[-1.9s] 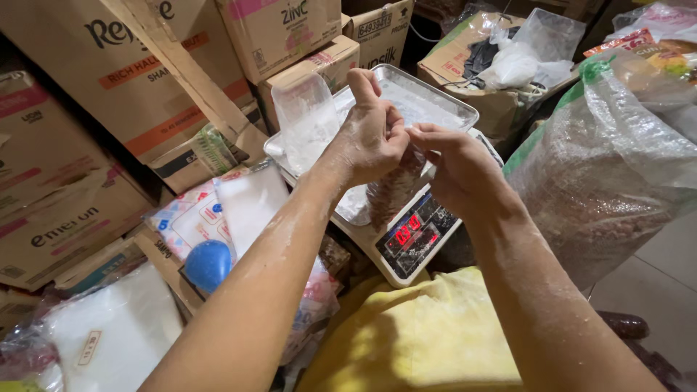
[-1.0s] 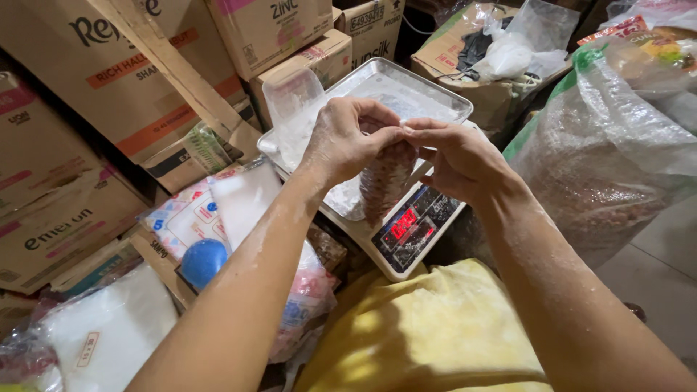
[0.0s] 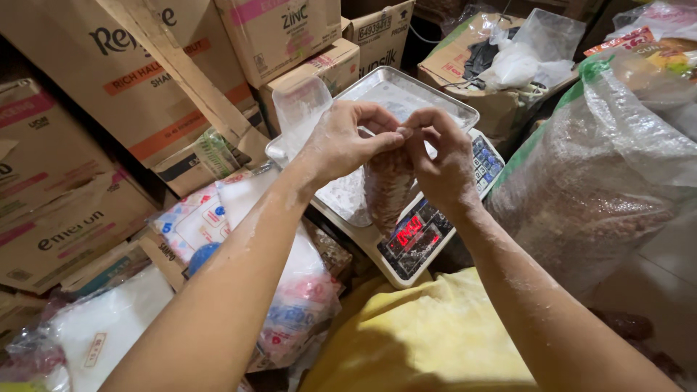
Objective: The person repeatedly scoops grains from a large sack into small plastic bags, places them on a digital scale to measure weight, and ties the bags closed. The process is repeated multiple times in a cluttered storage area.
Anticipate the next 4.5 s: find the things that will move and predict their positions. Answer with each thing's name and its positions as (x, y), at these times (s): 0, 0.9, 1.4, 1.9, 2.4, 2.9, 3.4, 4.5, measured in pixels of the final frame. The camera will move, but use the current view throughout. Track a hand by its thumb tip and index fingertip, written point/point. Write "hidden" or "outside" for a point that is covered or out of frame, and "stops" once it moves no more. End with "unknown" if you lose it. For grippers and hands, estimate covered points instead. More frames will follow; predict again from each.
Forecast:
small tied plastic bag of peanuts: (388, 185) (387, 188) (387, 192) (384, 193) (392, 200) (395, 195) (397, 194) (407, 190)
left hand: (400, 141)/(394, 134) (396, 137)/(391, 137) (388, 126)/(386, 129) (387, 131)/(386, 109) (396, 132)/(388, 116) (390, 138)/(366, 94) (398, 135)/(391, 116) (398, 149)/(381, 121)
right hand: (409, 133)/(407, 125) (410, 142)/(410, 132) (406, 151)/(402, 143) (405, 143)/(397, 138) (409, 117)/(406, 123) (398, 132)/(407, 153) (414, 116)/(413, 130) (423, 123)/(441, 138)

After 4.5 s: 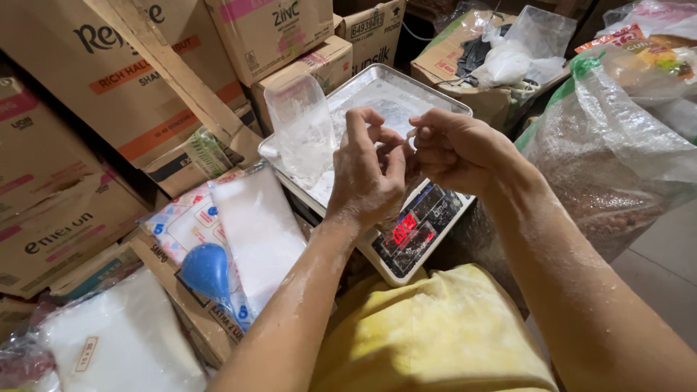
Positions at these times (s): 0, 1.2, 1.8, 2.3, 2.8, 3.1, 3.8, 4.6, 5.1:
small tied plastic bag of peanuts: (403, 187) (387, 195) (382, 165) (397, 166) (556, 201) (625, 265) outside hidden hidden
left hand: (394, 146)/(377, 118) (399, 128)/(397, 127) (377, 98)/(380, 106) (401, 99)/(381, 88) (581, 178)/(560, 143) (642, 251)/(624, 205) outside/(689, 343) outside outside/(690, 320)
right hand: (418, 120)/(437, 135) (386, 177)/(391, 144) (365, 195)/(385, 131) (385, 193)/(402, 146) (562, 238)/(542, 195) (626, 287)/(607, 252) outside/(673, 379) outside outside

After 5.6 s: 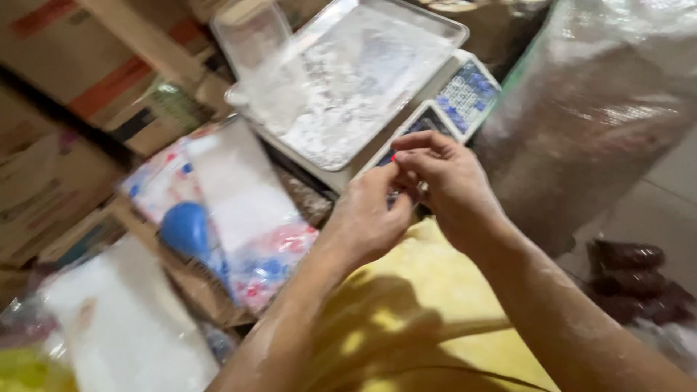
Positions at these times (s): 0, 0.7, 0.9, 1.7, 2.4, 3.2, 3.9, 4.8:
clear plastic measuring cup: (261, 60) (261, 60) (261, 60) (261, 60) (261, 60) (261, 60) (261, 60) (348, 10)
small clear plastic bag: hidden (212, 169) (214, 169) (299, 89) (334, 139) (337, 131) (235, 129) (306, 50)
left hand: (404, 192)/(409, 188) (235, 212)/(237, 208) (241, 206)/(241, 203) (193, 156)/(269, 150) (277, 150)/(280, 151) (325, 142)/(318, 169) (196, 120)/(202, 95) outside
right hand: (403, 155)/(398, 146) (270, 225)/(249, 226) (272, 244)/(263, 222) (369, 37)/(358, 55) (398, 91)/(435, 62) (353, 147)/(345, 129) (287, 30)/(312, 38) (369, 23)/(383, 47)

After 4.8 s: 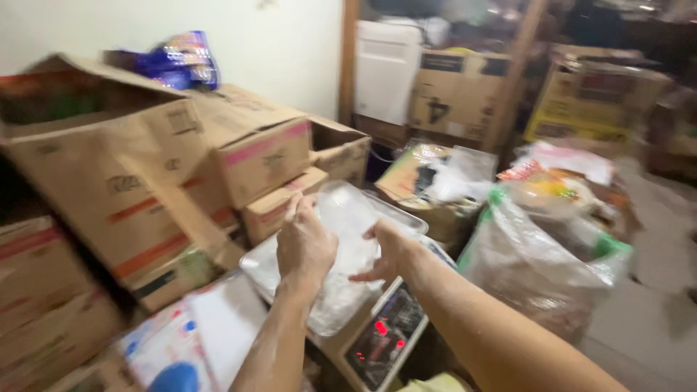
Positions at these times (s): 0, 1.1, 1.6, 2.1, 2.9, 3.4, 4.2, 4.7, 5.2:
clear plastic measuring cup: (348, 223) (603, 216) hidden hidden hidden hidden hidden hidden (554, 215)
small clear plastic bag: (325, 261) (494, 201) (486, 215) (473, 229) (458, 249) (460, 250) (459, 247) (465, 255) (472, 264)
left hand: (319, 223)/(316, 203) (575, 219)/(498, 192) (532, 233)/(501, 200) (524, 242)/(493, 209) (512, 268)/(474, 228) (515, 268)/(479, 229) (508, 261)/(478, 230) (484, 222)/(483, 231) (468, 224)/(471, 219)
right hand: (364, 234)/(374, 246) (570, 226)/(656, 189) (549, 235)/(554, 218) (524, 259)/(526, 260) (509, 265)/(515, 265) (529, 262)/(541, 221) (528, 269)/(527, 277) (548, 262)/(540, 266) (581, 208)/(561, 216)

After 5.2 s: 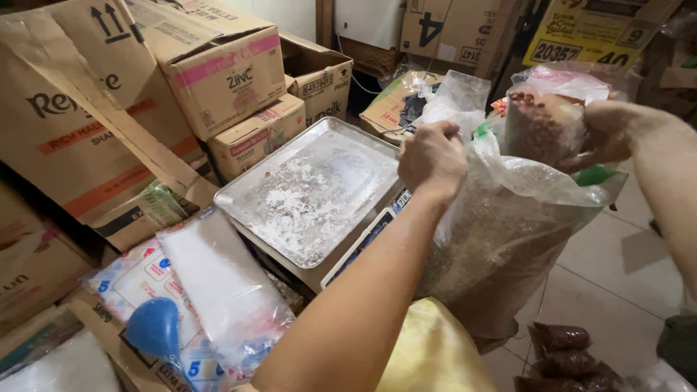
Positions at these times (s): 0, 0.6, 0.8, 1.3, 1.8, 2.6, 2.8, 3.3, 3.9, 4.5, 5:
clear plastic measuring cup: (542, 131) (409, 74) (350, 89) (294, 153) (283, 164) (250, 185) (250, 185) (250, 185) (250, 185) (250, 185) (258, 173)
small clear plastic bag: (455, 180) (349, 143) (304, 139) (225, 164) (220, 174) (258, 184) (261, 186) (267, 183) (272, 180) (251, 180) (231, 177)
left hand: (455, 137)/(459, 131) (336, 97)/(333, 86) (275, 98)/(278, 93) (200, 127)/(201, 127) (198, 145)/(200, 134) (234, 123)/(238, 114) (235, 124)/(246, 121) (237, 135)/(243, 120) (231, 127)/(240, 119) (217, 148)/(221, 132) (212, 140)/(210, 128)
right hand: (570, 123)/(549, 133) (449, 57)/(428, 67) (391, 74)/(376, 79) (335, 148)/(332, 151) (316, 158)/(315, 154) (245, 136)/(248, 132) (252, 134)/(265, 132) (249, 124)/(254, 124) (264, 144)/(247, 134) (326, 171)/(317, 151) (324, 178)/(332, 184)

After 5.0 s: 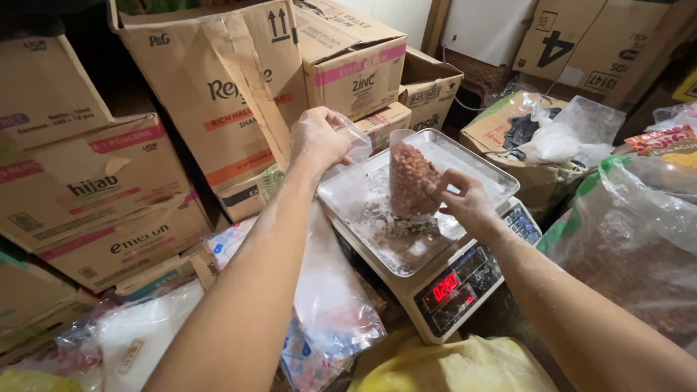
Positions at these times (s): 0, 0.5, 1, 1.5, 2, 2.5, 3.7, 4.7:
clear plastic measuring cup: (415, 177) (461, 139) (499, 129) (505, 115) (502, 92) (492, 98) (440, 198) (432, 205)
small clear plastic bag: (348, 174) (377, 185) (401, 177) (402, 179) (405, 175) (399, 179) (384, 178) (385, 182)
left hand: (341, 137)/(340, 127) (382, 148)/(385, 143) (409, 151)/(407, 133) (409, 146)/(411, 136) (414, 143)/(408, 136) (400, 150)/(396, 146) (371, 143)/(380, 134) (375, 144)/(385, 137)
right hand: (430, 191)/(437, 198) (474, 131)/(474, 123) (489, 110)/(474, 99) (489, 81)/(486, 82) (480, 54)/(445, 57) (475, 65)/(472, 64) (446, 190)/(453, 187) (397, 161)/(389, 144)

